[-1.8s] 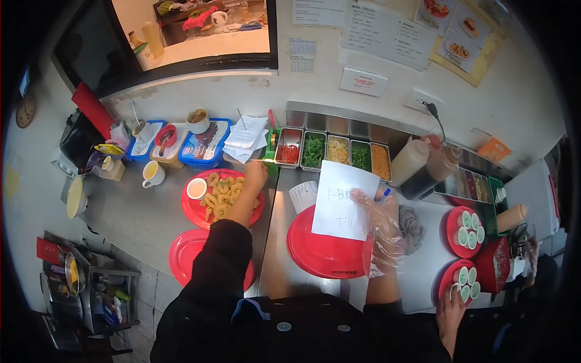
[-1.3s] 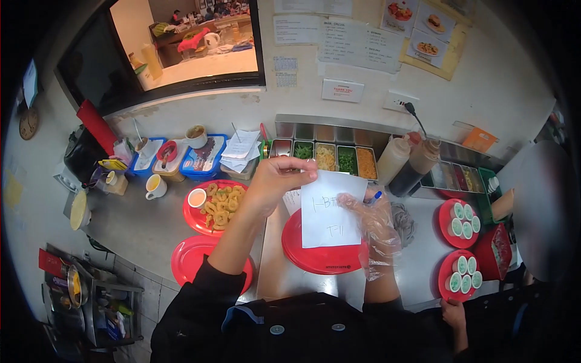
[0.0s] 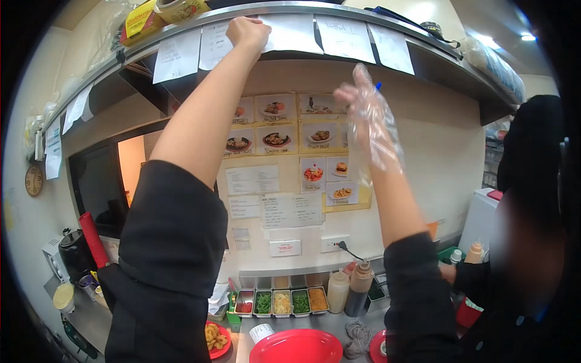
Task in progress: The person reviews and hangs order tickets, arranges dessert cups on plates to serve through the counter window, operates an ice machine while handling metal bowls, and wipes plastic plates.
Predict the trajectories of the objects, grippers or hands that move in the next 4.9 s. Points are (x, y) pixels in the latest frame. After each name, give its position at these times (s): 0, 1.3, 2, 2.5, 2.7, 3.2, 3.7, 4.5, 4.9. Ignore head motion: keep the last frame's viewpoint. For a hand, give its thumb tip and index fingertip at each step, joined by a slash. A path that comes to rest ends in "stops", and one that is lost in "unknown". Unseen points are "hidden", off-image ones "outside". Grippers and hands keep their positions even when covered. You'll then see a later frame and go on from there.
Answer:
blue ballpoint pen: (374, 90) (226, 312) (212, 314) (246, 346) outside hidden hidden hidden outside
white handwritten order slip: (345, 38) (213, 303) (195, 308) (205, 273) (212, 293) stops
tinted sliding window pane: (98, 189) (98, 189) (98, 189) (98, 189) (98, 189) (98, 189) (116, 187) (166, 200) (170, 186)
left hand: (267, 25)/(256, 23) (198, 294)/(196, 296) (189, 301)/(186, 296) (203, 271)/(202, 263) (208, 293)/(208, 282) (139, 215)/(138, 208) (145, 215)/(145, 210) (209, 252)/(212, 239) (246, 352)/(247, 347)
right hand: (357, 71)/(348, 82) (219, 309)/(220, 306) (208, 310)/(207, 306) (241, 340)/(243, 338) (265, 354)/(270, 350) outside outside outside outside

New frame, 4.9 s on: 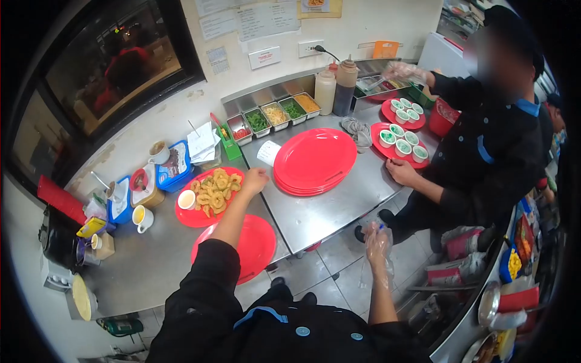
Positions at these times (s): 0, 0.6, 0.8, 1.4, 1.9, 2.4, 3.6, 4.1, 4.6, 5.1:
blue ballpoint pen: (380, 227) (376, 156) (398, 37) hidden hidden hidden (351, 76) (353, 81) (337, 83) (327, 90)
handwritten order ticket T-17: hidden hidden hidden hidden hidden hidden (294, 61) (305, 56) (288, 71) (281, 79)
curled printed receipt: (269, 152) (267, 136) (267, 53) outside outside outside (250, 65) (255, 64) (249, 76) (246, 96)
left hand: (270, 175)/(266, 170) (266, 134)/(262, 125) (264, 61)/(258, 50) outside unknown
right hand: (371, 223)/(367, 227) (365, 152)/(363, 154) (380, 34)/(377, 38) unknown

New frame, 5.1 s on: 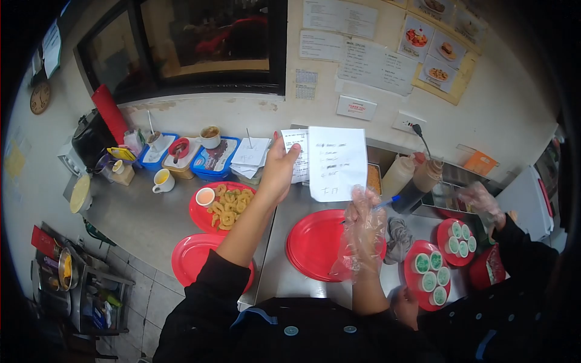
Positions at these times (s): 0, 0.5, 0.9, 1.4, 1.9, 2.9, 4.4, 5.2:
blue ballpoint pen: (383, 204) (372, 201) (373, 202) (361, 203) (372, 208) (379, 216) hidden (477, 196)
handwritten order ticket T-17: (338, 163) (327, 172) (338, 209) (330, 206) (339, 206) (342, 220) (474, 78) (366, 65)
curled printed receipt: (296, 154) (296, 155) (328, 180) (338, 181) (345, 182) (353, 189) (470, 7) hidden
left hand: (299, 142)/(302, 135) (309, 158)/(309, 150) (327, 193)/(328, 182) (315, 184)/(318, 176) (277, 165)/(268, 168) (334, 185)/(335, 177) (458, 11)/outside (381, 83)/(344, 63)
right hand: (356, 190)/(355, 185) (345, 196)/(348, 196) (350, 196)/(354, 185) (339, 198)/(342, 194) (351, 202)/(355, 197) (354, 208)/(356, 203) unknown

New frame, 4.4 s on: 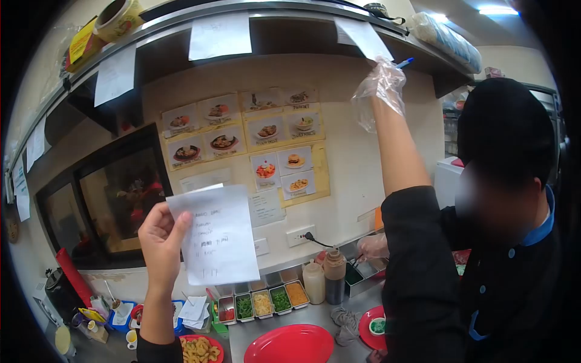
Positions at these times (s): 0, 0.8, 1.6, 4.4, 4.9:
blue ballpoint pen: (399, 65) (313, 278) (226, 329) hidden (344, 332)
handwritten order ticket T-11: (220, 36) (220, 36) (220, 36) (220, 36) (231, 27)
handwritten order ticket T-17: (218, 236) (197, 242) (222, 357) hidden (290, 31)
white paper order ticket: (365, 39) (250, 263) (215, 326) hidden (309, 338)
left hand: (187, 211)/(186, 202) (204, 253)/(190, 246) (195, 330)/(199, 332) unknown
right hand: (367, 62)/(371, 61) (280, 271)/(283, 278) (216, 317)/(215, 323) unknown

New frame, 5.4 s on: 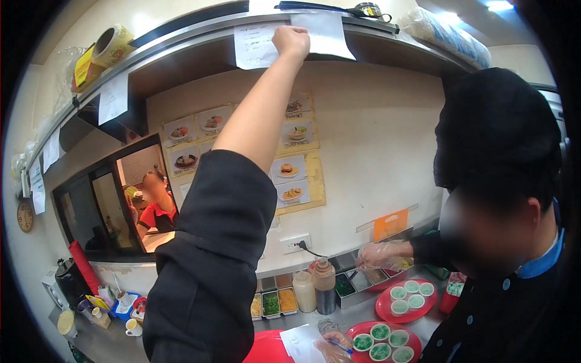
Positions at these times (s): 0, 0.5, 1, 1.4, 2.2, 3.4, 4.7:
blue ballpoint pen: (338, 345) (345, 345) (346, 354) outside outside hidden hidden
white paper order ticket: (303, 344) (309, 344) (309, 356) outside outside outside hidden
left hand: (303, 32)/(304, 27) (300, 30)/(303, 25) (291, 102)/(294, 85) (107, 97)/(108, 93) (187, 61)/(191, 51) (185, 54)/(174, 42) unknown

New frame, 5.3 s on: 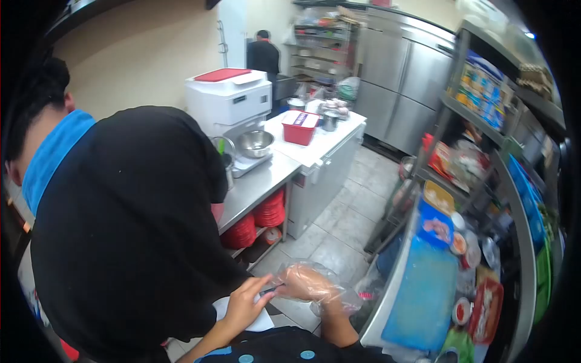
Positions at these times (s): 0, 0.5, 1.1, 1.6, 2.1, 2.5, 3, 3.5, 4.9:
blue ballpoint pen: (270, 289) (278, 196) (236, 159) (202, 160) (196, 167) (205, 163) (285, 234) (363, 305) hidden
white paper order ticket: (247, 318) (260, 231) (244, 180) hidden hidden hidden (310, 223) (360, 278) hidden
small white-capped bottle: hidden hidden hidden (180, 145) (178, 142) (169, 112) (233, 208) hidden outside
left hand: (272, 293)/(269, 278) (273, 204)/(272, 202) (247, 165)/(242, 159) (215, 167)/(207, 157) (210, 170)/(200, 162) (225, 166)/(205, 156) (281, 229)/(273, 235) (359, 303)/(358, 314) unknown
right hand: (278, 288)/(284, 281) (281, 191)/(281, 188) (168, 113)/(169, 114) (184, 149)/(182, 148) (181, 146)/(181, 144) (163, 112)/(163, 109) (233, 208)/(219, 224) (307, 320)/(307, 329) outside

